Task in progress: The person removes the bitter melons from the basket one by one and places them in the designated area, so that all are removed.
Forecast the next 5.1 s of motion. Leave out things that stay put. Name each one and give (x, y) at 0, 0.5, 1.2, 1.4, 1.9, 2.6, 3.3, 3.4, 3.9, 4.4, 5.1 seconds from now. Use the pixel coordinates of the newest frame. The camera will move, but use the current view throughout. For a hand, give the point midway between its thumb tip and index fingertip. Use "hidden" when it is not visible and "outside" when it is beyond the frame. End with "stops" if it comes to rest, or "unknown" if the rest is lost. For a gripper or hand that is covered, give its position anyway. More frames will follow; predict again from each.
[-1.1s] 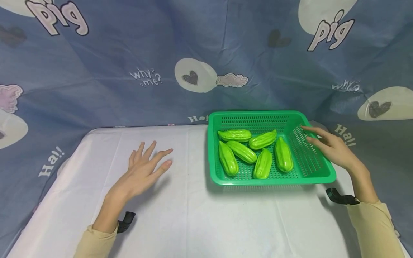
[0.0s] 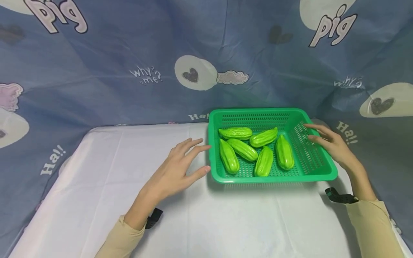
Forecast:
green bitter melon: (229, 157) (229, 157) (229, 157) (229, 157) (229, 157) (232, 158) (233, 158) (232, 158) (232, 158) (234, 156) (236, 149)
left hand: (206, 158) (222, 159) (238, 160) (241, 160) (242, 163) (238, 162) (233, 165) (233, 165) (232, 169) (235, 165) (241, 158)

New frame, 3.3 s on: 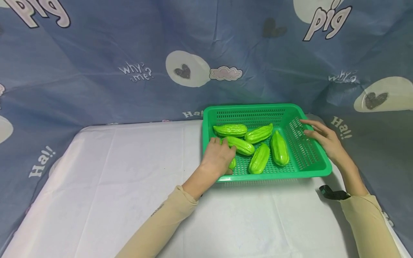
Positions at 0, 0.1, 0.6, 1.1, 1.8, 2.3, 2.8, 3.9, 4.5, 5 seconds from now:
green bitter melon: (226, 157) (226, 157) (226, 157) (228, 155) (228, 148) (223, 138) (200, 124) (193, 140) stops
left hand: (228, 162) (228, 163) (227, 166) (230, 162) (236, 156) (228, 145) (208, 130) (194, 143) stops

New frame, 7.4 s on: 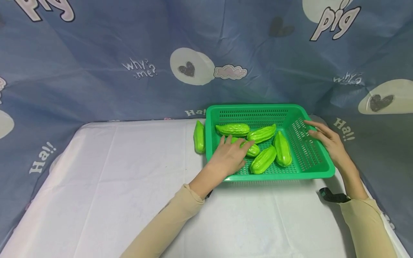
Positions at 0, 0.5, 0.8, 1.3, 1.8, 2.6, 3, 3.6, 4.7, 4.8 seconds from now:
green bitter melon: (245, 147) (244, 149) (244, 152) (241, 157) (240, 158) (238, 157) (238, 155) (238, 156) (225, 145) (222, 141)
left hand: (245, 151) (243, 154) (242, 152) (240, 154) (237, 157) (242, 159) (241, 160) (240, 163) (229, 150) (226, 147)

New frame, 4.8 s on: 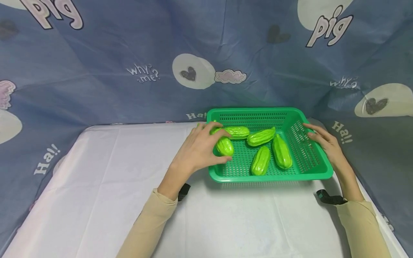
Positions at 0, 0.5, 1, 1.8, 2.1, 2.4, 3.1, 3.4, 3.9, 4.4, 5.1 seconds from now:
green bitter melon: (223, 143) (207, 136) (192, 136) (188, 144) (187, 144) stops
left hand: (226, 148) (211, 141) (195, 139) (189, 144) stops

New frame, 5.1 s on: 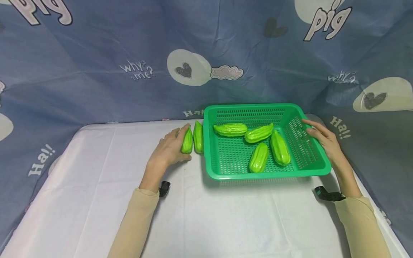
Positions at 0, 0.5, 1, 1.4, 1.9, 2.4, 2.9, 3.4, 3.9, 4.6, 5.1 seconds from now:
green bitter melon: (258, 158) (258, 158) (258, 158) (258, 158) (258, 158) (258, 158) (258, 158) (255, 157) (250, 157) (243, 157) (242, 156)
left hand: (185, 140) (191, 129) (220, 142) (242, 156) (254, 161) (254, 165) (250, 169) (251, 167) (250, 164) (244, 160) (243, 162)

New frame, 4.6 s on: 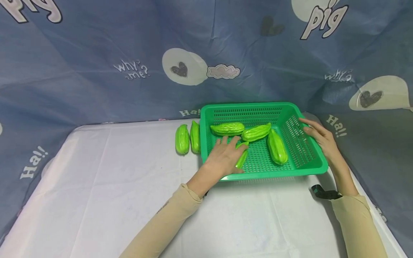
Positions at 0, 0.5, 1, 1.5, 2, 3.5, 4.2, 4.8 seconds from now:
green bitter melon: (241, 156) (239, 156) (236, 156) (233, 151) (236, 142) (168, 125) (164, 142) (166, 140)
left hand: (242, 160) (240, 161) (234, 154) (235, 157) (238, 151) (173, 127) (168, 144) (166, 143)

